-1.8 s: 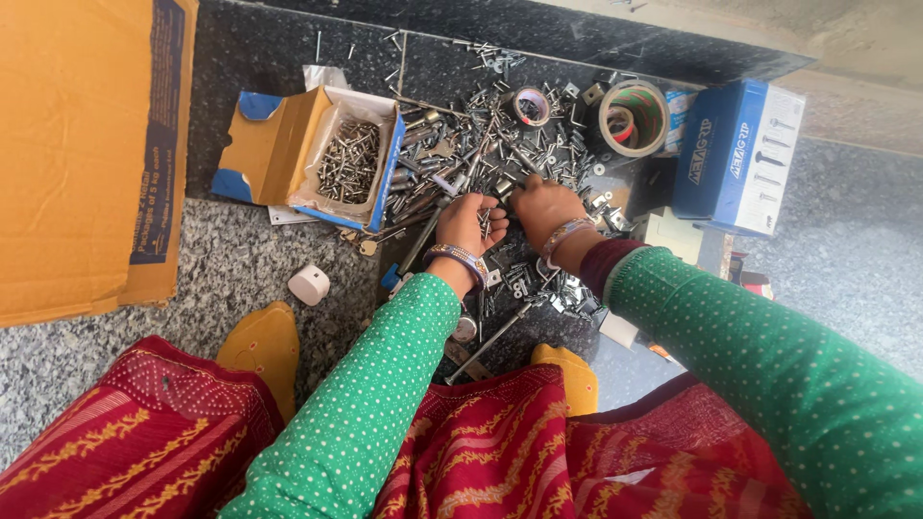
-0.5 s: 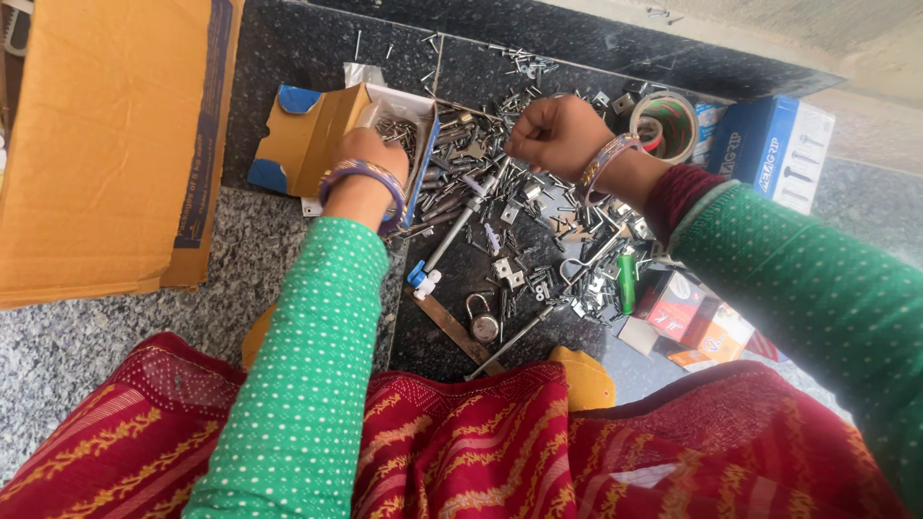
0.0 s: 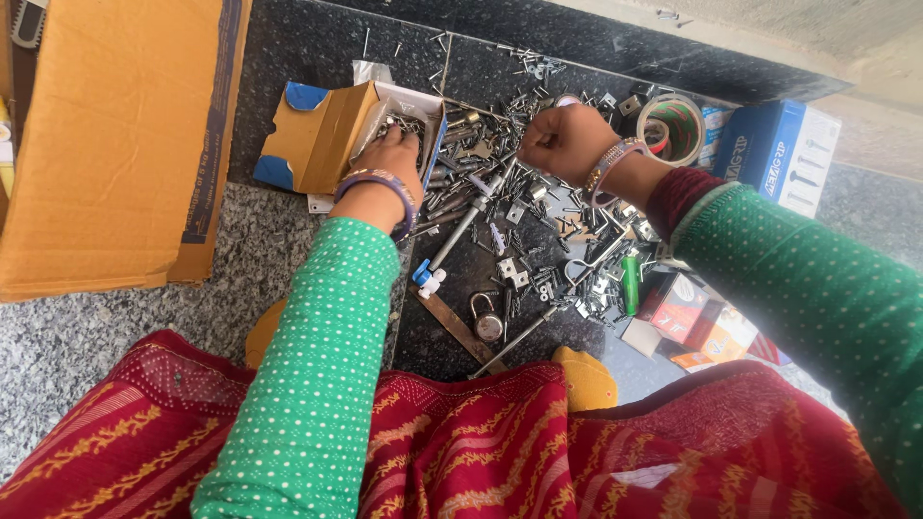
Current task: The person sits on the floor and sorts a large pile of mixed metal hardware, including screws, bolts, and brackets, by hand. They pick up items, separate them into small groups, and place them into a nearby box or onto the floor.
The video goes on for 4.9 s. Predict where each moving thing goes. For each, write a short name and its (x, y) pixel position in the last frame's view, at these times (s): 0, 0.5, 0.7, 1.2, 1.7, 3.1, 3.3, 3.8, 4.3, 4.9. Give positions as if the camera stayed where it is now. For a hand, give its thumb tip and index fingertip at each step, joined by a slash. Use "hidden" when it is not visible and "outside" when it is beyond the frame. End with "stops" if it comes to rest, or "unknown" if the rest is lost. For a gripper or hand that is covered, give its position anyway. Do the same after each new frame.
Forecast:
few metal screws: hidden hidden hidden hidden hidden hidden (536, 240) (541, 234) (547, 229) (545, 211)
left hand: (407, 173)/(410, 132) (494, 149)/(496, 132) (540, 216)/(547, 204) (570, 242)/(573, 243) (547, 233)/(550, 228) (549, 262)/(545, 258) (545, 222)/(546, 230) (541, 212)/(542, 207) (552, 213)/(555, 217) (556, 229)/(549, 223)
right hand: (522, 154)/(530, 156) (603, 195)/(608, 188) (642, 205)/(644, 197) (654, 266)/(647, 253) (655, 281)/(646, 268) (643, 280)/(638, 271) stops

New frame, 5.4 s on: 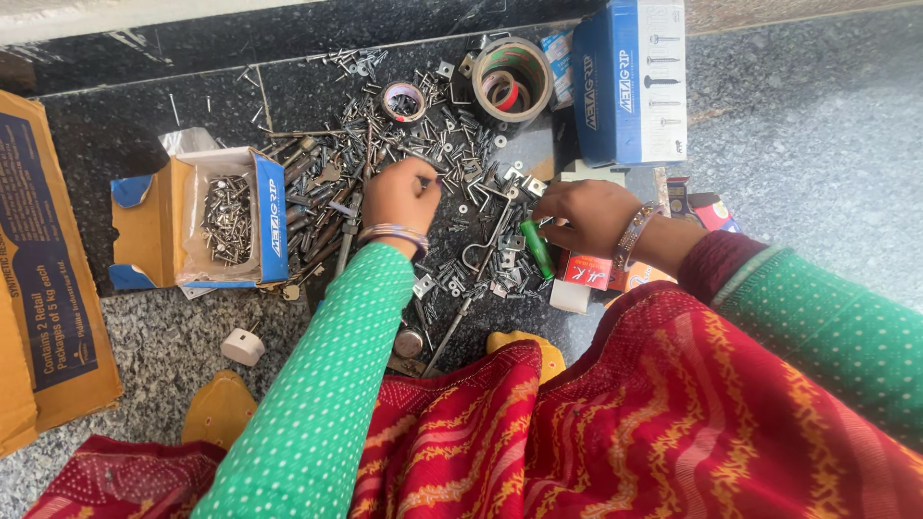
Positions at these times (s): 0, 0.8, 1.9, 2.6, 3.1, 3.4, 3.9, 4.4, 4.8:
few metal screws: (423, 183) (343, 193) hidden hidden hidden hidden hidden hidden hidden
left hand: (435, 182)/(431, 179) (327, 166)/(325, 163) (451, 211)/(464, 191) (455, 198)/(469, 178) (445, 211)/(453, 183) (448, 207)/(458, 194) (447, 216)/(449, 202) (421, 199)/(415, 193) (241, 177)/(236, 167)
right hand: (549, 233)/(537, 222) (537, 235)/(528, 223) (536, 242)/(512, 212) (542, 244)/(522, 218) (543, 243)/(525, 219) (543, 243)/(526, 220) (542, 245)/(525, 220) (536, 244)/(525, 221) (524, 245)/(509, 223)

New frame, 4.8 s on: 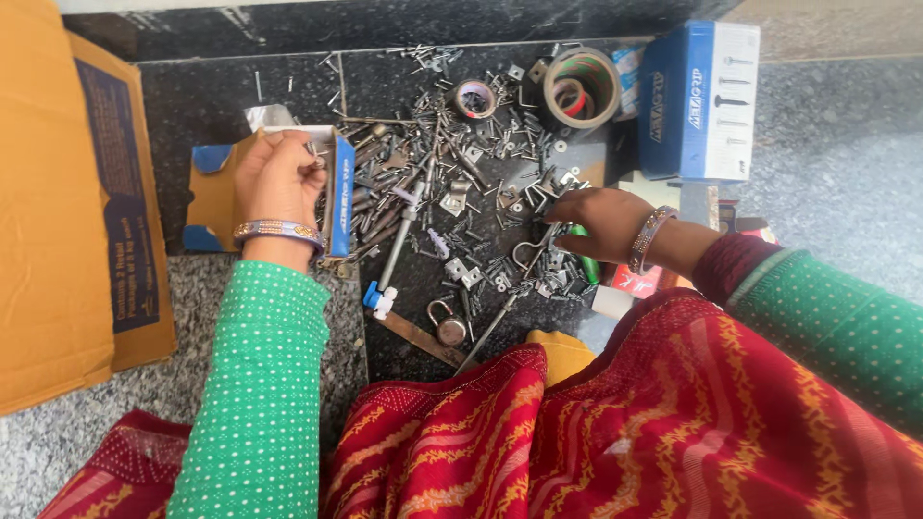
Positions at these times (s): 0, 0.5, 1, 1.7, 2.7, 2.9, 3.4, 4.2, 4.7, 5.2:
left hand: (303, 147)/(300, 137) (359, 166)/(351, 143) (470, 213)/(472, 211) (466, 220)/(454, 209) (479, 203)/(471, 190) (472, 203)/(466, 195) (467, 187)/(468, 193) (461, 201)/(468, 199) (481, 218)/(481, 210) (461, 204)/(462, 202)

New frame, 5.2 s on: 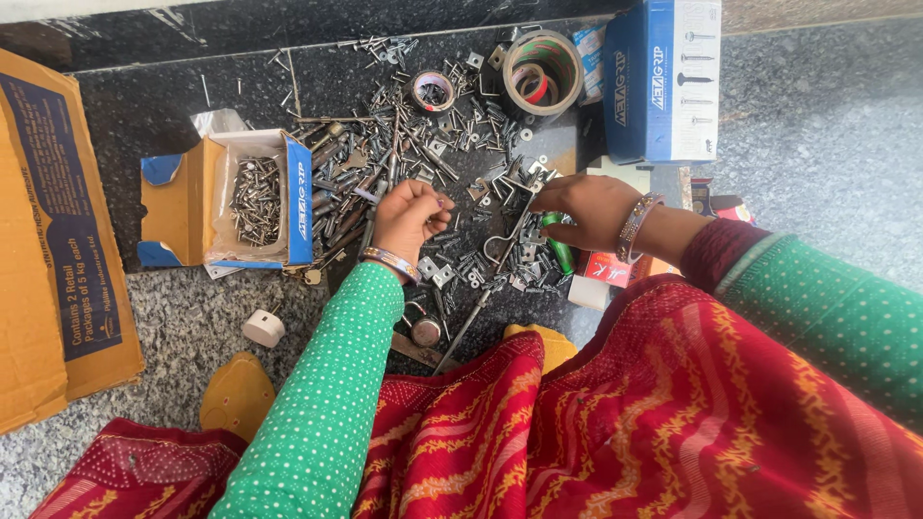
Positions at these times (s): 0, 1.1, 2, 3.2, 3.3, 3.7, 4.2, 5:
few metal screws: (433, 219) (457, 203) (395, 197) hidden hidden hidden hidden hidden
left hand: (434, 200)/(434, 198) (472, 207)/(465, 205) (376, 181)/(387, 185) (285, 150)/(300, 151) (352, 155)/(354, 151) (470, 193)/(473, 180) (490, 160)/(493, 162) (465, 196)/(455, 184)
right hand: (549, 233)/(536, 212) (548, 232)/(536, 211) (544, 234)/(529, 211) (534, 229)/(511, 190) (536, 239)/(513, 201) (549, 267)/(527, 236) (554, 268)/(535, 237) (543, 235)/(527, 209)

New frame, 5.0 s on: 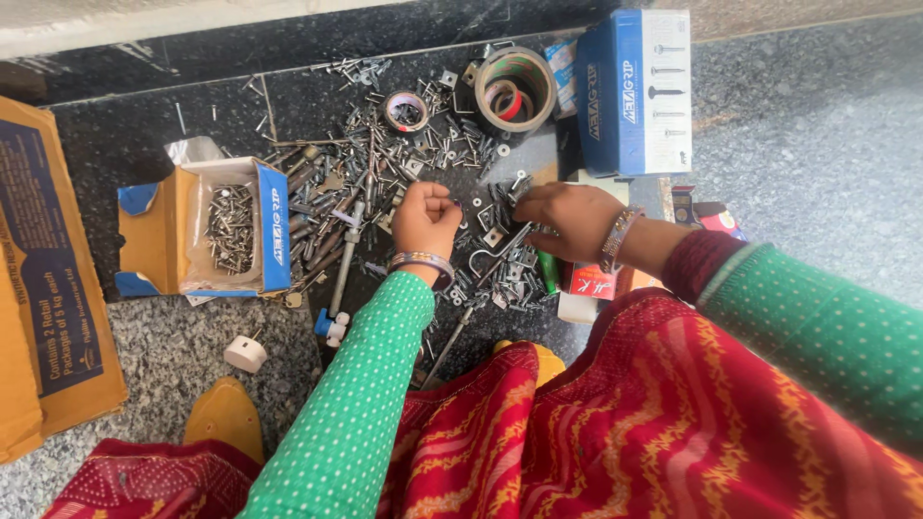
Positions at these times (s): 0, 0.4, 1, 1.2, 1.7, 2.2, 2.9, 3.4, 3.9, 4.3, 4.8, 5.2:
small bunch of silver screws: hidden (435, 217) (431, 240) (431, 242) (453, 239) (449, 229) (452, 212) (447, 207) (432, 223) (434, 231) (440, 232) (447, 235)
left hand: (456, 204)/(446, 193) (426, 194)/(437, 189) (424, 211)/(435, 210) (425, 212)/(435, 209) (439, 211)/(459, 209) (430, 205)/(458, 200) (424, 197)/(464, 185) (412, 195)/(451, 178) (402, 205)/(434, 197) (406, 207)/(436, 207) (416, 211)/(446, 208) (423, 214)/(451, 210)
right hand: (534, 242)/(517, 217) (493, 181)/(471, 153) (508, 179)/(493, 171) (509, 192)/(499, 180) (468, 216)/(466, 207) (464, 199)/(461, 190) (454, 222)/(444, 207) (464, 201)/(468, 187) (501, 195)/(505, 189) (497, 192)/(498, 180) (498, 188)/(503, 182) (461, 224)/(458, 218)

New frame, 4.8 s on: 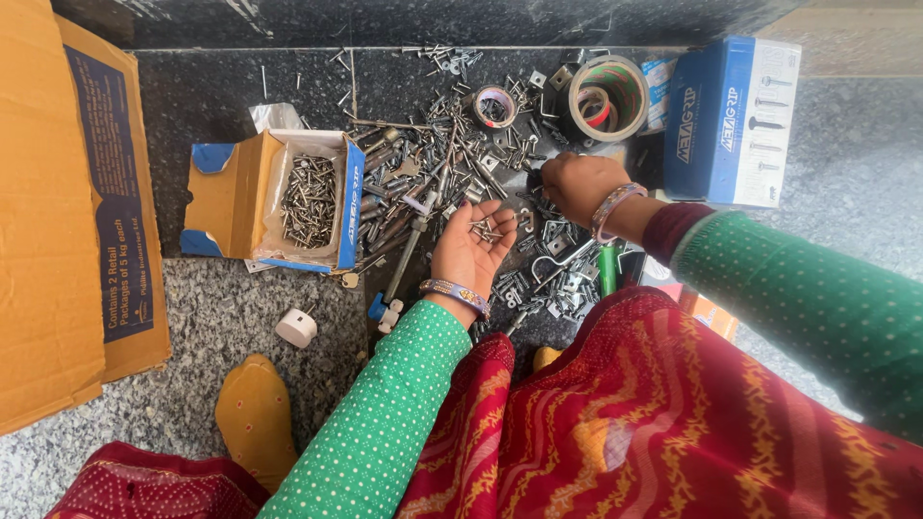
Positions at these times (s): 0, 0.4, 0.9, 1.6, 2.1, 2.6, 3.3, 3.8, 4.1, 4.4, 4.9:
small bunch of silver screws: (485, 229) (489, 232) (494, 222) (484, 198) (485, 198) (485, 199) (478, 213) (486, 222) stops
left hand: (464, 204)/(495, 205) (469, 207)/(496, 207) (467, 206)/(503, 198) (461, 183)/(492, 166) (455, 181)/(490, 167) (455, 183)/(492, 169) (448, 194)/(483, 182) (462, 202)/(494, 196) (461, 203)/(494, 199) (461, 203)/(494, 199) (463, 208)/(492, 206)
right hand: (549, 192)/(553, 186) (513, 225)/(509, 218) (523, 198)/(528, 189) (498, 226)/(499, 219) (591, 24)/(593, 30) outside (540, 193)/(537, 185) (520, 202)/(518, 197) (552, 207)/(555, 202) (557, 214)/(561, 209) (536, 176)/(534, 169)

